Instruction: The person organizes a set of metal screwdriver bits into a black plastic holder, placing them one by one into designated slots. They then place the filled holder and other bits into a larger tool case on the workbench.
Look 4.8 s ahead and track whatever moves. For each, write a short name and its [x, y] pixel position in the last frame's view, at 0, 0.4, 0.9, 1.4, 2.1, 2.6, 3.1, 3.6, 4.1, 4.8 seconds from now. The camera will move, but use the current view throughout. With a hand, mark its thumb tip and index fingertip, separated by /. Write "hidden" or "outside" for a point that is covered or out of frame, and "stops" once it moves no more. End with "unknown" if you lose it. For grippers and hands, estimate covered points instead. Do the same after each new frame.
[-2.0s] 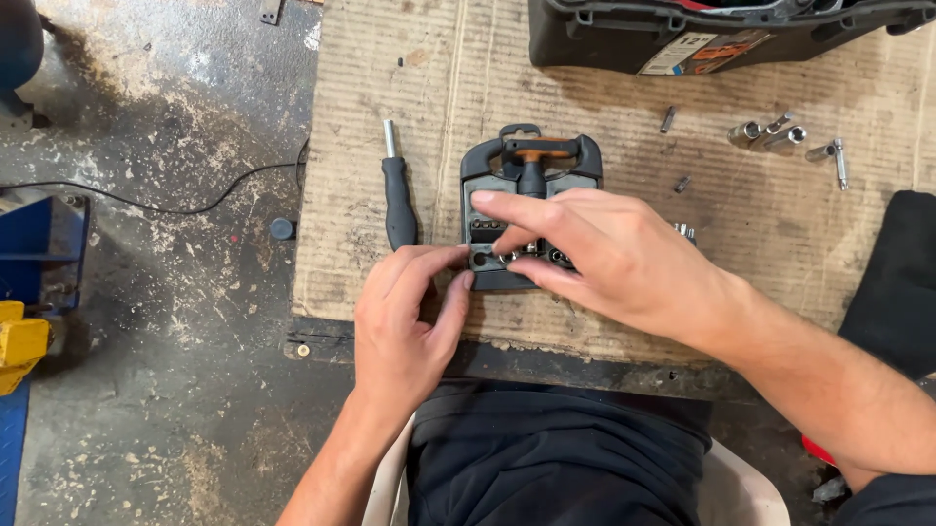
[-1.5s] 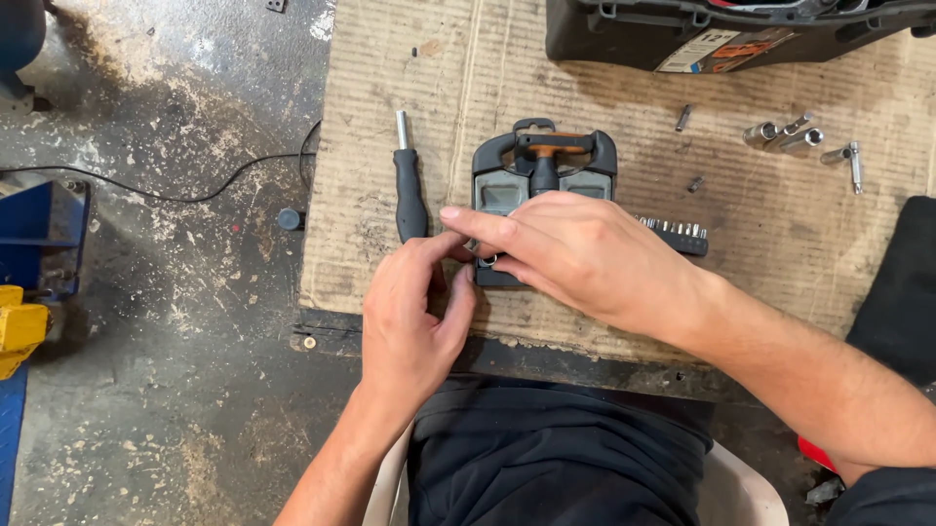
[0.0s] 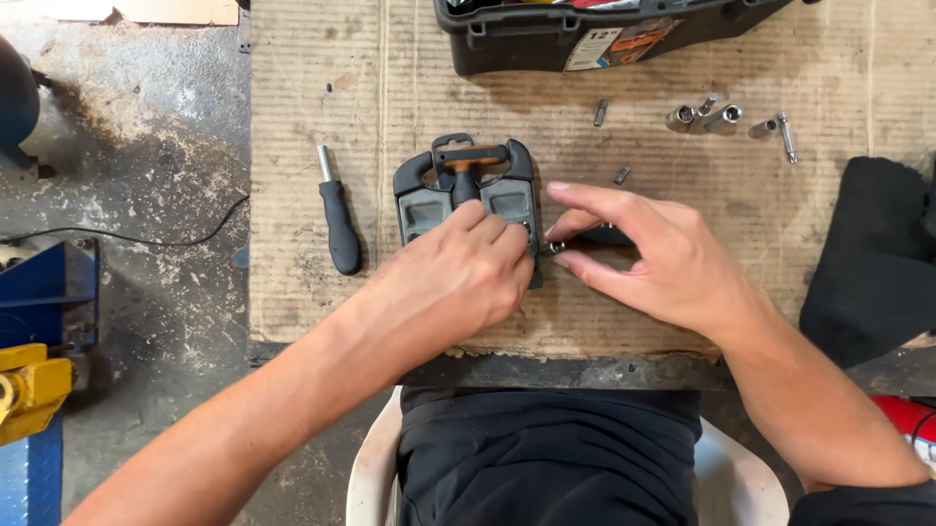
grey and black socket set case: [465, 207] [487, 220] [462, 224] [465, 220] [468, 219] [466, 220] [466, 220] [465, 217] [451, 215] [444, 208]
short chrome socket: [556, 245] [533, 259] [521, 258] hidden hidden hidden hidden hidden hidden hidden
left hand: [512, 258]/[498, 277] [466, 253]/[469, 260] [406, 274]/[402, 260] [440, 264]/[418, 283] [430, 268]/[438, 278] [437, 282]/[454, 263] [414, 282]/[457, 255] [423, 281]/[439, 284] [430, 281]/[427, 256] [406, 268]/[400, 275]
right hand: [561, 260]/[556, 189] [536, 270]/[522, 214] [528, 268]/[499, 219] [531, 258]/[494, 222] [537, 254]/[502, 230] [540, 255]/[504, 231] [535, 258]/[504, 230] [538, 262]/[504, 231] [457, 272]/[462, 251] [444, 270]/[450, 258]

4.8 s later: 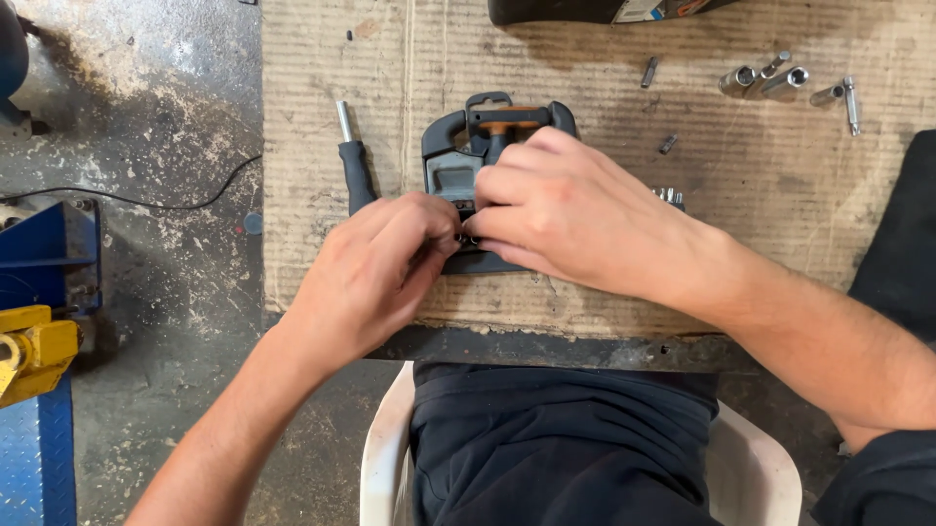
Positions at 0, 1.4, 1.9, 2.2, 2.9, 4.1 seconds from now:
grey and black socket set case: [483, 175] [480, 179] [482, 179] [486, 178] [515, 188] [515, 188]
left hand: [445, 241]/[439, 248] [435, 257]/[442, 238] [431, 268]/[453, 247] [432, 263]/[444, 239] [474, 279]/[479, 231] [459, 261]/[432, 241]
right hand: [481, 244]/[489, 231] [461, 225]/[470, 231] [472, 216]/[489, 243] [497, 253]/[465, 229] [866, 133]/[870, 89] [560, 250]/[546, 229]

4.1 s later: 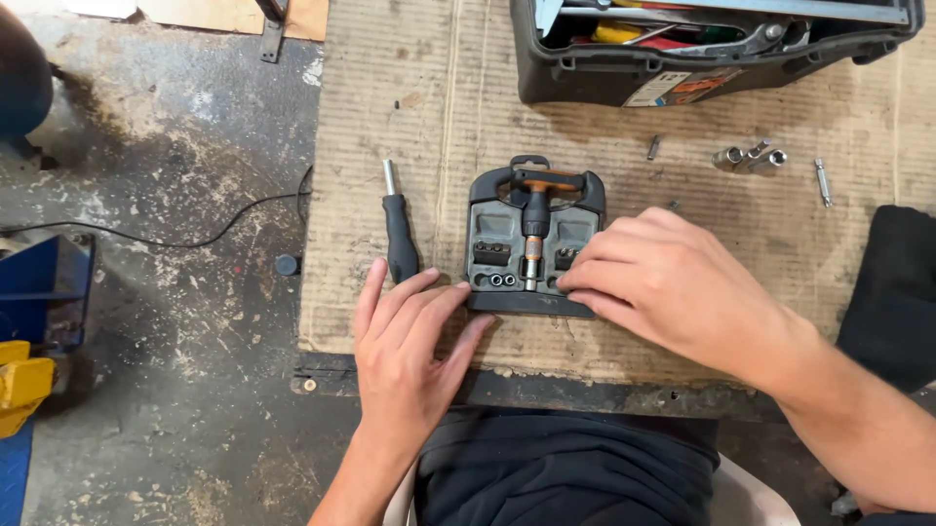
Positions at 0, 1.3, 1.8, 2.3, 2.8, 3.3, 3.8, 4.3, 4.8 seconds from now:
deep chrome socket: [769, 161] [769, 161] [832, 152] [761, 206] [742, 226] stops
small dark screwdriver bit: [652, 148] [652, 148] [652, 148] [652, 148] [652, 148] hidden hidden hidden [564, 213]
short dark screwdriver bit: [671, 206] [671, 206] [671, 206] [671, 206] [671, 206] [671, 206] [625, 211] [573, 216] [574, 218]
left hand: [488, 310]/[465, 290] [491, 312]/[479, 295] [491, 312]/[482, 294] [484, 312]/[485, 295] [650, 251]/[651, 231] [642, 154]/[649, 163] [560, 158]/[576, 148] [479, 218]/[487, 211] [557, 218]/[556, 211]
right hand: [579, 302]/[565, 282] [765, 208]/[735, 210] [816, 160]/[832, 130] [748, 217]/[761, 192] [740, 239]/[739, 223] [712, 224]/[708, 212] [675, 220]/[676, 209] [579, 227]/[573, 195] [580, 229]/[575, 194]

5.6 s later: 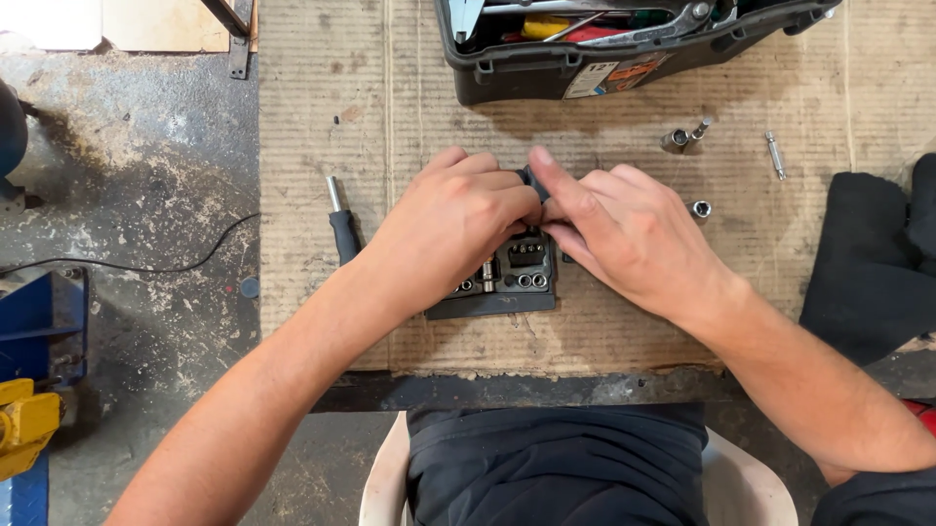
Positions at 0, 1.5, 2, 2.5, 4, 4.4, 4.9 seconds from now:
black-handled screwdriver: [344, 232] [344, 232] [344, 232] [353, 239] [585, 235] [586, 241] [594, 247]
long double-ended screwdriver bit: [775, 156] hidden hidden hidden [681, 230] [677, 243] [682, 244]
slim chrome extension bar: [699, 130] [704, 129] [708, 137] [700, 154] stops
left hand: [527, 219]/[515, 227] [539, 223]/[546, 213] [323, 133]/[328, 118] [383, 245]/[340, 239] [608, 241]/[615, 211] [604, 249]/[614, 218] [610, 257]/[624, 223]
right hand: [550, 217]/[543, 158] [698, 159]/[707, 125] [705, 164]/[715, 142] [734, 160]/[732, 121] [700, 241]/[747, 197] [690, 252]/[740, 191] [685, 259]/[726, 191]

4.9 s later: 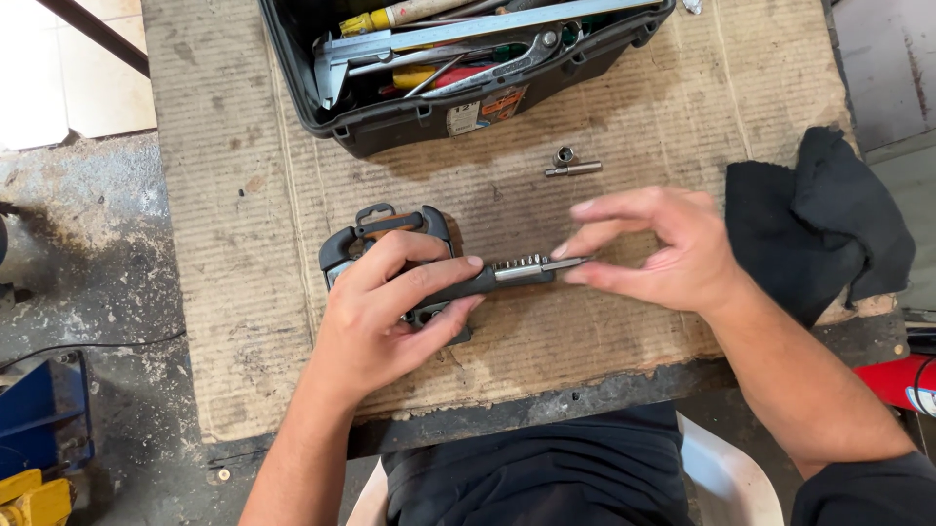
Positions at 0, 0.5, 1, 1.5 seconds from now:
black-handled screwdriver: [462, 285] [390, 246] [231, 285] [250, 285]
long double-ended screwdriver bit: [565, 263] [489, 197] [293, 207] [290, 210]
deep chrome socket: hidden [599, 223] [607, 199] [615, 175]
slim chrome extension bar: [573, 169] [573, 169] [573, 169] [567, 187]
left hand: [473, 295]/[476, 262] [403, 253]/[386, 224] [255, 272]/[232, 257] [272, 281]/[239, 267]
right hand: [563, 278]/[579, 212] [588, 246]/[588, 221] [591, 168]/[577, 151] [573, 186]/[575, 158]

